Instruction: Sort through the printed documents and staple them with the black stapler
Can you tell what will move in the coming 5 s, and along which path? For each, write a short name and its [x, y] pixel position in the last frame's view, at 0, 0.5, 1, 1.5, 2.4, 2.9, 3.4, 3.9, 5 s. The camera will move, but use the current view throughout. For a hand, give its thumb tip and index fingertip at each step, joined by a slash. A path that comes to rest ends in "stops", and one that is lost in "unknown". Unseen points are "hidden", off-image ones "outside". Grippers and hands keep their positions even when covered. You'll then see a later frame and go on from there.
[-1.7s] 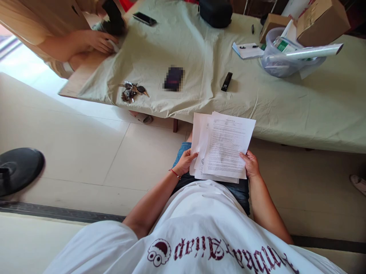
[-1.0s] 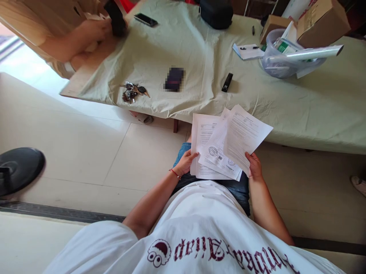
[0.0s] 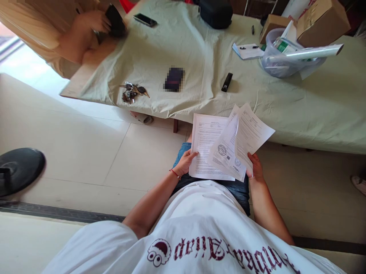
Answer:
right hand: [248, 153]/[247, 149] [248, 153]/[247, 149] [247, 153]/[247, 149] [247, 153]/[247, 150] [243, 153]/[242, 150] [238, 154]/[238, 151] [238, 153]/[238, 151] [238, 153]/[238, 151] [244, 152]/[243, 149]

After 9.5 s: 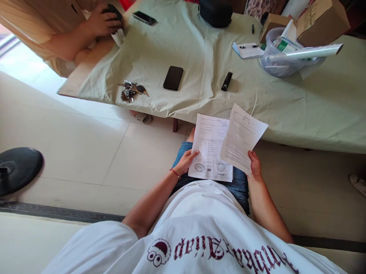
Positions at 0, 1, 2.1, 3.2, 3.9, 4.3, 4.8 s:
stack of printed documents: [222, 145] [222, 146] [222, 146] [217, 147] [213, 148] [213, 148] [218, 145]
right hand: [248, 151]/[248, 153] [248, 151]/[248, 152] [246, 151]/[246, 152] [236, 152]/[237, 159] [234, 150]/[237, 145] [234, 151]/[230, 155] [237, 151]/[233, 152]

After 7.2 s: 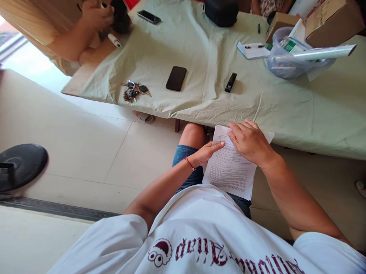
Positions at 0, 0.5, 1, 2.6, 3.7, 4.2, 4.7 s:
stack of printed documents: [233, 163] [235, 161] [233, 156] [237, 114] [235, 124] [235, 127] [230, 144]
black stapler: [230, 82] [230, 82] [230, 82] [230, 86] [226, 92] stops
left hand: [226, 143]/[231, 148] [227, 141]/[231, 148] [225, 134]/[228, 140] [227, 110]/[227, 112] [229, 122]/[229, 129] [228, 131]/[228, 136] [222, 147]/[220, 152]
right hand: [230, 132]/[226, 124] [227, 130]/[222, 122] [225, 124]/[224, 126] [224, 73]/[226, 75] [222, 88]/[221, 82] [221, 85]/[223, 82] unknown

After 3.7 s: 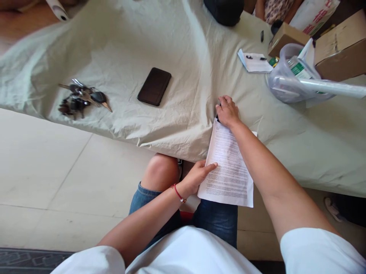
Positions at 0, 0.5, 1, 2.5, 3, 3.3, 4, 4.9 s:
stack of printed documents: [229, 165] [229, 166] [221, 194] [220, 190] [220, 190] [220, 190] [221, 201] [207, 192]
black smartphone: [154, 86] [154, 86] [154, 86] [156, 87] [153, 91] [148, 100] [146, 112] [146, 112]
left hand: [221, 163]/[220, 167] [220, 172]/[218, 174] [210, 202]/[207, 200] [167, 102]/[142, 87] [159, 108]/[129, 88] [156, 118]/[126, 99] [182, 214]/[195, 205] [183, 209]/[185, 198]

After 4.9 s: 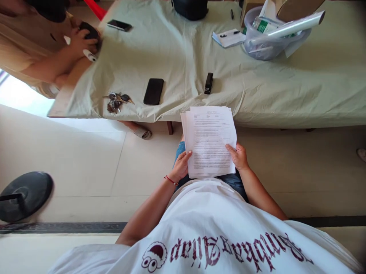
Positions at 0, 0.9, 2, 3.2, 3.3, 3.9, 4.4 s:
right hand: [227, 145]/[226, 141] [233, 143]/[233, 144] [231, 142]/[232, 144] [244, 140]/[245, 144] stops

